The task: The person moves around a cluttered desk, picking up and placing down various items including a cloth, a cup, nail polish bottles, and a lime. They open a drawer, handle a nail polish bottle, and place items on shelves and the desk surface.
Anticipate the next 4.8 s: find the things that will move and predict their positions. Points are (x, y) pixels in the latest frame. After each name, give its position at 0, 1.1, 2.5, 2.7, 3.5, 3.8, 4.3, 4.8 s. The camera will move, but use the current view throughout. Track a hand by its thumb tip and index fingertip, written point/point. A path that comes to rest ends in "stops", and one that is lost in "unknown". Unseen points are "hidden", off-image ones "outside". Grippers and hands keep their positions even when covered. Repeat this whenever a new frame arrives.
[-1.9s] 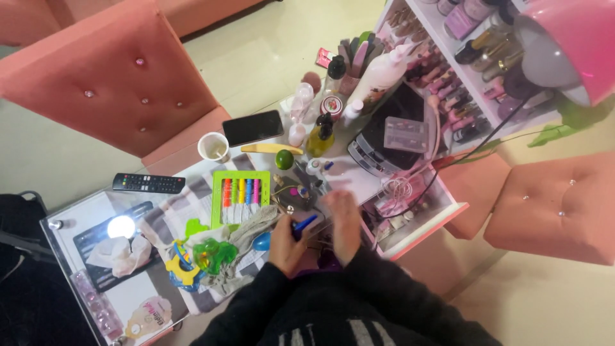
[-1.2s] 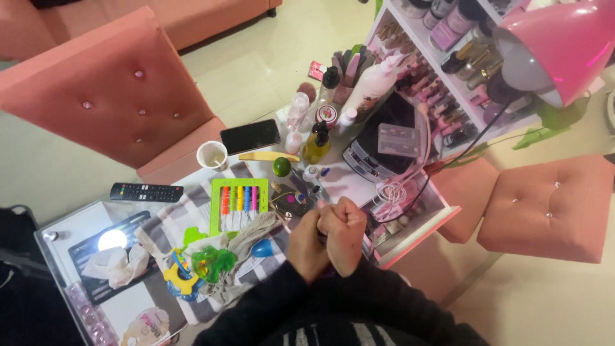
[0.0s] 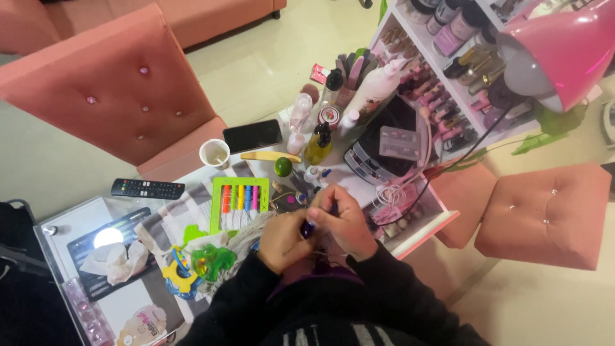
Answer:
dark navy nail polish bottle: (307, 230) (291, 226) (287, 226) (284, 227) (265, 233) (233, 232) (227, 235) (219, 235)
blue nail polish brush cap: hidden (307, 220) (301, 224) (297, 226) (297, 222) (260, 212) (248, 212) (237, 211)
left hand: (319, 236)/(308, 227) (297, 234)/(295, 223) (306, 236)/(298, 236) (299, 242)/(290, 244) (300, 227)/(279, 234) (266, 220)/(248, 230) (251, 219)/(240, 232) (241, 217)/(231, 229)
right hand: (308, 207)/(327, 210) (297, 230)/(298, 213) (299, 228)/(293, 218) (299, 229)/(291, 221) (307, 223)/(295, 215) (293, 198)/(291, 192) (288, 144)/(285, 138) (275, 192)/(279, 195)

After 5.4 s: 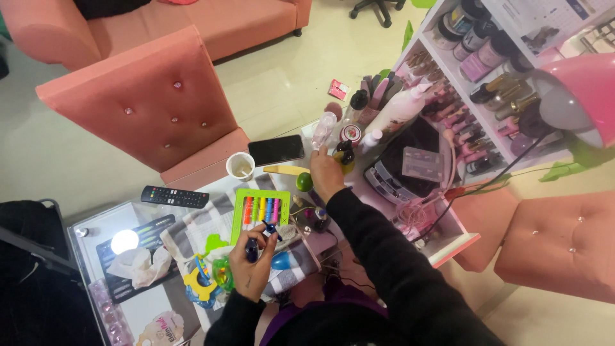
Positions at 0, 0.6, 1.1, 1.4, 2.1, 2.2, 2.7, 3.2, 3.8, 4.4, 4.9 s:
dark navy nail polish bottle: (252, 250) (256, 250) (265, 242) (277, 231) (366, 221) (375, 225) (376, 234) (374, 231) (374, 233) stops
blue nail polish brush cap: (269, 229) (275, 230) (284, 224) (298, 213) (375, 198) hidden hidden hidden hidden hidden hidden
small white dropper bottle with green collar: hidden hidden (330, 191) (377, 187) (444, 228) (445, 225) (446, 221) (438, 223) stops
left hand: (274, 235)/(263, 248) (277, 235)/(266, 248) (287, 231)/(275, 243) (301, 220)/(288, 231) (390, 231)/(378, 227) (401, 234)/(390, 229) (403, 236)/(393, 231) (397, 235)/(392, 228) (397, 236)/(391, 229) (399, 237)/(392, 232) (402, 239)/(394, 233)
right hand: (321, 163)/(317, 161) (322, 167)/(321, 163) (331, 186)/(337, 186) (380, 195)/(391, 175) (450, 238)/(432, 215) (462, 229)/(434, 211) (452, 218)/(440, 212) (440, 222)/(438, 214) (445, 222)/(438, 216) stops

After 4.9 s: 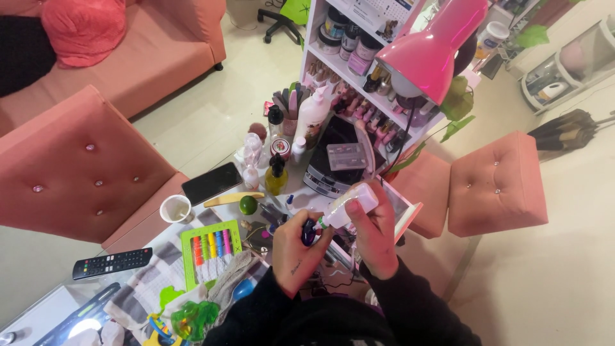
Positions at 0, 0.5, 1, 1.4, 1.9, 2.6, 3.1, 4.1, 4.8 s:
dark navy nail polish bottle: (308, 233) (310, 233) (308, 232) (249, 245) (217, 274) (266, 255) (286, 263) (326, 277) (310, 255)
blue nail polish brush cap: hidden hidden hidden (269, 230) (239, 250) (325, 257) (300, 261) (345, 278) (320, 259)
small white dropper bottle with green collar: (349, 206) (351, 206) (351, 201) (325, 214) (318, 218) stops
left hand: (331, 228)/(323, 225) (334, 227)/(323, 229) (330, 229)/(323, 227) (275, 237)/(261, 246) (247, 256)/(232, 269) (285, 236)/(271, 246) (304, 265)/(291, 252) (339, 289)/(342, 273) (311, 242)/(316, 233)
right hand: (352, 200)/(351, 198) (354, 201)/(354, 200) (359, 195)/(351, 195) (322, 224)/(323, 203) (315, 225)/(322, 202) (323, 261)/(317, 246) (306, 268)/(301, 253) (349, 266)/(364, 295) (312, 268)/(331, 261)

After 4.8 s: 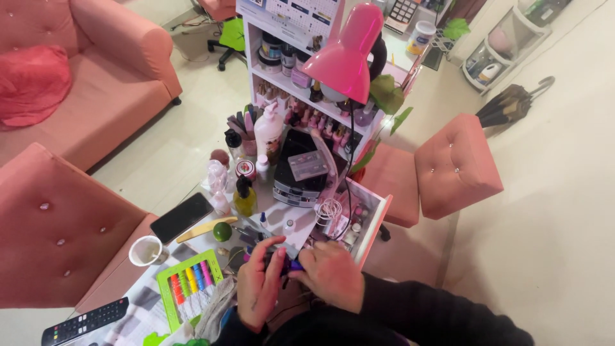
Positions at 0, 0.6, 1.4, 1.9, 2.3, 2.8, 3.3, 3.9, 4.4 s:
dark navy nail polish bottle: (284, 263) (271, 264) (350, 266) (315, 250) (259, 250) (319, 270) (310, 287) (182, 312) hidden
blue nail polish brush cap: (296, 265) (287, 278) hidden hidden (272, 263) hidden hidden (202, 320) hidden
left hand: (282, 250)/(285, 241) (268, 245)/(278, 223) (179, 240)/(232, 188) (179, 240)/(232, 186) (179, 240)/(230, 184) (182, 236)/(233, 183) (137, 276)/(184, 204) outside/(113, 256) (68, 336)/(119, 239)
right hand: (289, 276)/(307, 265) (281, 255)/(294, 291) (321, 268)/(319, 272) (301, 271)/(308, 279) (313, 255)/(316, 257) (305, 275)/(312, 281) (274, 297)/(276, 300) (221, 327)/(243, 334) (259, 334)/(258, 332)

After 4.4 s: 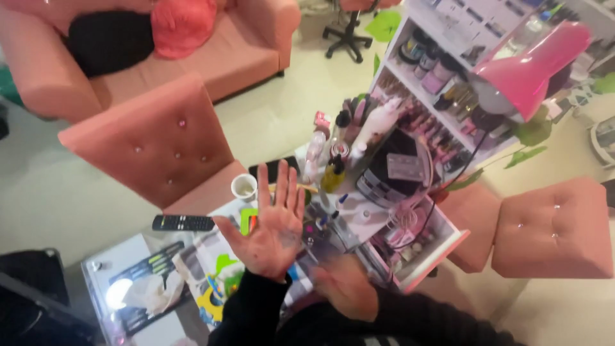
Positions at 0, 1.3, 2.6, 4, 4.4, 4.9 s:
left hand: (216, 212)/(262, 157) outside outside unknown
right hand: (348, 280)/(335, 281) outside outside unknown

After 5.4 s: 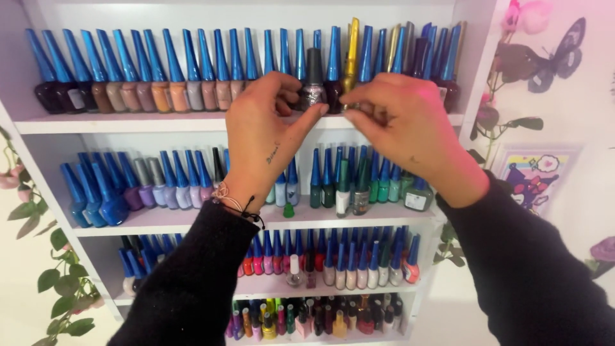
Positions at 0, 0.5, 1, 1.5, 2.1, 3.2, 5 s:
glitter nail polish bottle with black cap: (313, 93) (313, 93) hidden hidden hidden hidden (278, 85)
left hand: (325, 106)/(300, 93) (331, 105)/(301, 80) (373, 50)/(351, 54) (382, 50)/(356, 36) (427, 119)/(361, 23) unknown
right hand: (344, 112)/(341, 98) (394, 92)/(392, 95) (408, 96)/(428, 94) (396, 102)/(415, 107) (463, 124)/(454, 129) unknown

